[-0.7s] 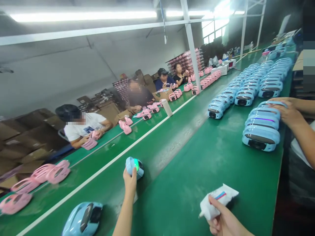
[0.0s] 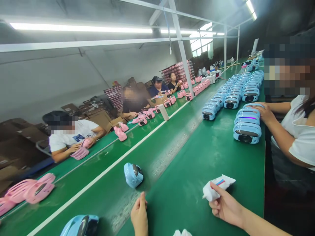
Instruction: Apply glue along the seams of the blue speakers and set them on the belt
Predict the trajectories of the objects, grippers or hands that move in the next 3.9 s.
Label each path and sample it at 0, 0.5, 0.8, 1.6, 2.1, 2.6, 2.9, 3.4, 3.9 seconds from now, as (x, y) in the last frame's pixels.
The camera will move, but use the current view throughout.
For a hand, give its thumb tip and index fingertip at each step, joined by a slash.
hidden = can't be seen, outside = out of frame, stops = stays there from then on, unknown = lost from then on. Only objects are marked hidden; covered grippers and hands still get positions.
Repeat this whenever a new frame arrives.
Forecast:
left hand: (144, 192)/(146, 205) (147, 193)/(146, 201) (140, 195)/(144, 203) (133, 211)/(124, 193) outside outside outside outside outside
right hand: (208, 184)/(210, 195) (207, 183)/(210, 195) (208, 183)/(210, 195) (210, 184)/(212, 195) (212, 185)/(217, 194) stops

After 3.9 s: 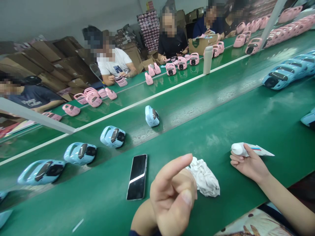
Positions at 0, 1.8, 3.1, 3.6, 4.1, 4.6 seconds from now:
white glue tube: (250, 150) (246, 150) (242, 146) (243, 148) (247, 147) (276, 92)
blue speaker with handle: hidden hidden hidden outside outside (278, 87)
left hand: (189, 197)/(188, 157) (184, 130)/(184, 127) stops
right hand: (241, 144)/(239, 150) (236, 147)/(237, 153) (232, 140)/(231, 147) (232, 142)/(231, 150) (237, 138)/(233, 146) (267, 83)/(257, 85)

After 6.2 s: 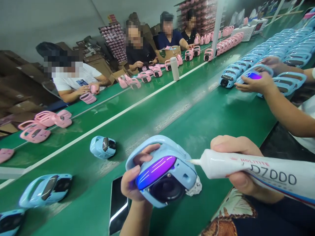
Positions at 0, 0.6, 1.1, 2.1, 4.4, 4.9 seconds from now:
white glue tube: (258, 172) (261, 185) (265, 200) (233, 214) (249, 156) (240, 92)
blue speaker with handle: (161, 170) (163, 176) (164, 170) (159, 160) hidden (132, 135)
blue speaker with handle: hidden hidden hidden (257, 86) (257, 86) (228, 95)
left hand: (136, 167)/(150, 161) (131, 174)/(145, 168) (134, 158)/(145, 158) (155, 159)/(160, 140) unknown
right hand: (230, 175)/(216, 149) (237, 197)/(217, 163) (269, 206)/(232, 181) (206, 202)/(200, 187) (226, 158)/(221, 160) (231, 84)/(225, 86)

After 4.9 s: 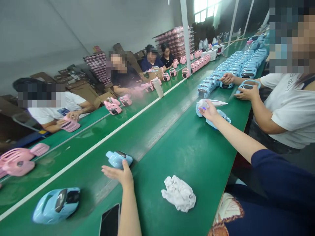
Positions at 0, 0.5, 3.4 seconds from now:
white glue tube: (212, 104) (199, 120) outside
blue speaker with handle: (202, 109) (173, 139) (150, 184)
left hand: (127, 159)/(103, 165) (165, 158)/(161, 147) (142, 188)/(145, 168)
right hand: (204, 99)/(200, 101) (192, 116)/(193, 125) outside/(187, 222)

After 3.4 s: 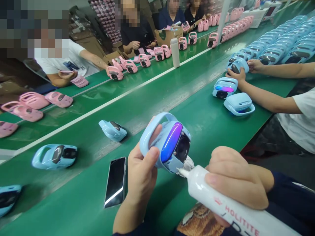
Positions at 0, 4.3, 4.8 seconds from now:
white glue tube: (236, 210) hidden (269, 152)
blue speaker with handle: (166, 144) (122, 116) (122, 116)
blue speaker with handle: (225, 88) (166, 130) hidden
left hand: (154, 147)/(157, 130) (126, 138)/(147, 129) (126, 146)/(149, 138)

